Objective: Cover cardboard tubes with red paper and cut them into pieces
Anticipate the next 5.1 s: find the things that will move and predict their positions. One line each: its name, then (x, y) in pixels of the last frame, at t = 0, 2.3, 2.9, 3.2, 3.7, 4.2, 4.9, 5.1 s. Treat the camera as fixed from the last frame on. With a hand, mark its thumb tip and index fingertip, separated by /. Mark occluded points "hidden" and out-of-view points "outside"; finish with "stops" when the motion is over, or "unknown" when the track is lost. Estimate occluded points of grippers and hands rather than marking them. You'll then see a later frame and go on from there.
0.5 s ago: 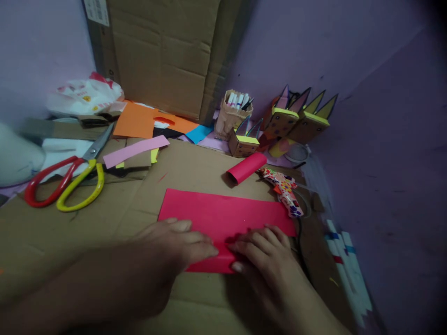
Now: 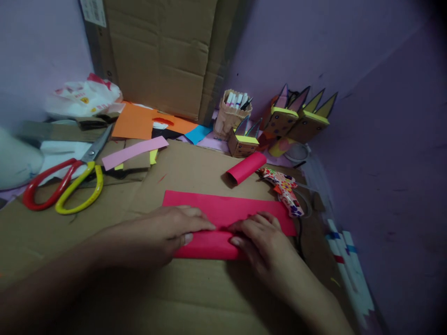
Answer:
red paper sheet: (223, 214) (227, 210) (225, 214) (214, 223) (210, 214) (211, 215) (221, 213) (221, 214)
long cardboard tube partly wrapped in red: (211, 245) (203, 231) (198, 234) (202, 234) (203, 233) (202, 235) stops
right hand: (233, 235)/(228, 236) (188, 248)/(205, 213) (200, 245)/(209, 217) (199, 248)/(207, 220) (199, 249)/(203, 221) (197, 249)/(200, 223) (195, 250)/(200, 216) (200, 246)/(203, 219)

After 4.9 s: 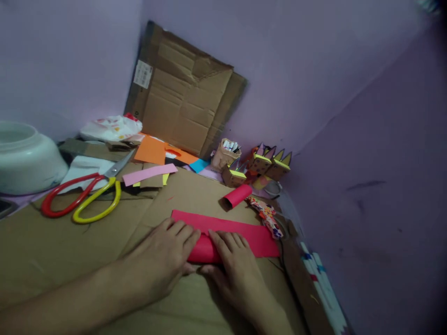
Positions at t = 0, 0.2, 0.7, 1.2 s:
right hand: (200, 266)/(205, 233) (205, 262)/(207, 236) (205, 262)/(211, 236) (209, 261)/(216, 238)

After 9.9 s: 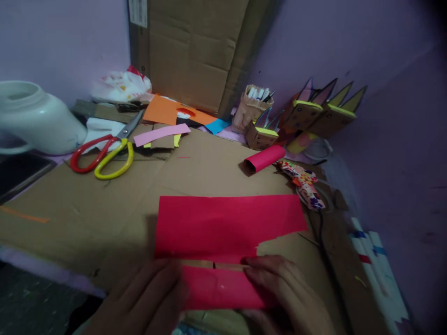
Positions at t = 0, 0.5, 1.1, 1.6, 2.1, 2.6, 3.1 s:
red paper sheet: (220, 228) (220, 229) (220, 224) (220, 223) (213, 220) (215, 220) (212, 223)
long cardboard tube partly wrapped in red: (217, 285) (214, 276) (211, 273) (202, 273) (199, 277) (196, 280) (192, 282)
left hand: (176, 305)/(187, 291) (164, 293)/(184, 282) (168, 285)/(190, 268) (159, 231)/(160, 221) (156, 205)/(161, 197) (156, 289)/(164, 250) (166, 290)/(172, 264)
right hand: (246, 306)/(247, 275) (247, 286)/(248, 268) (221, 294)/(223, 250) (209, 274)/(202, 250) (201, 288)/(197, 256) (210, 289)/(198, 259) (193, 308)/(198, 264)

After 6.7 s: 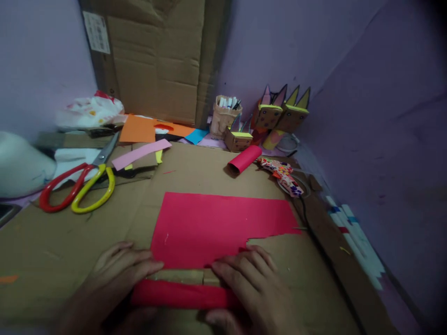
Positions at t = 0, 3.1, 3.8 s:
floral hot glue gun: (283, 175) (283, 173) (316, 224)
right hand: (205, 315)/(212, 269) (282, 171)/(283, 172) (329, 254)/(311, 239)

